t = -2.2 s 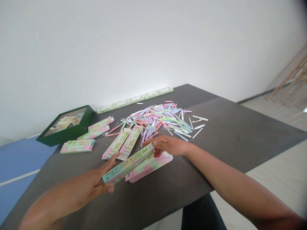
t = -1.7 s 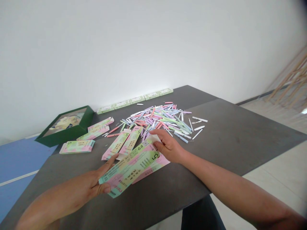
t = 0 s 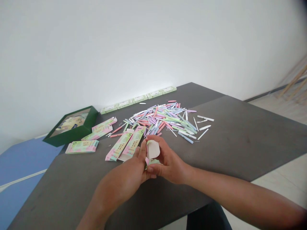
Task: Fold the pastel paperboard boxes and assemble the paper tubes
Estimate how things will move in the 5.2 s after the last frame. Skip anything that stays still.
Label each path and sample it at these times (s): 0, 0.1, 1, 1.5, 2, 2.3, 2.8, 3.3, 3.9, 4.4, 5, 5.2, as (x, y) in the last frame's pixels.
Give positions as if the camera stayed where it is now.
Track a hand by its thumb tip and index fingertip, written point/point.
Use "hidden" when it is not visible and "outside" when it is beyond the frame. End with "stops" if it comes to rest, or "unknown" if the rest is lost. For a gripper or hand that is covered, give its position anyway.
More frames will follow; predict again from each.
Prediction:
pastel pink and green paperboard box: (151, 158) (151, 158) (142, 156) (141, 161) (136, 174) (137, 174) (137, 171) (135, 175) (136, 174) (132, 182) (127, 192) (127, 194)
right hand: (149, 170)/(148, 140) (147, 172)/(148, 139) (151, 166)/(148, 141) (156, 157)/(148, 135) (153, 154)/(148, 144) (154, 153)/(146, 141) (157, 155)/(148, 143) (154, 185)/(142, 149) (148, 184)/(143, 147) (151, 181)/(140, 158) (156, 165)/(142, 156) (156, 165)/(142, 155)

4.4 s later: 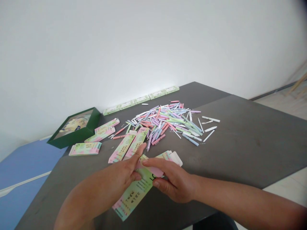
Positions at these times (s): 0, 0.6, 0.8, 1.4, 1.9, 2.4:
pastel pink and green paperboard box: (137, 188) (133, 201) (132, 202) (136, 196) (140, 172) (142, 148)
right hand: (156, 187)/(145, 163) (162, 171)/(148, 161) (162, 172)/(147, 161) (157, 172)/(149, 150) (160, 146)/(156, 136) (166, 138)/(162, 125)

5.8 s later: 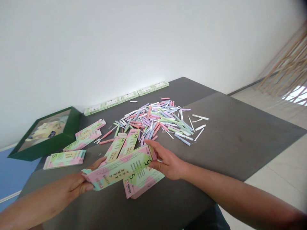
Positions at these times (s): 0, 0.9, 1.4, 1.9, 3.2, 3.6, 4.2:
pastel pink and green paperboard box: (121, 169) (120, 170) (120, 171) (129, 173) (129, 166) (131, 168) (132, 166)
left hand: (101, 181)/(110, 171) (90, 185)/(96, 183) unknown
right hand: (150, 167)/(146, 142) (152, 169)/(146, 146) (154, 163)/(147, 144) (154, 158)/(141, 141) (146, 167)/(138, 151) (147, 162)/(135, 156) (146, 164)/(135, 155)

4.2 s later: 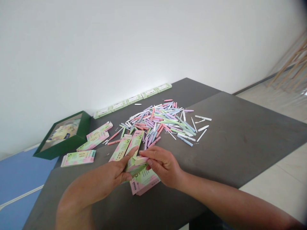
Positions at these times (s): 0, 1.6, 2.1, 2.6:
right hand: (149, 162)/(139, 154) (151, 172)/(143, 163) (150, 179)/(142, 170) (150, 179)/(140, 171)

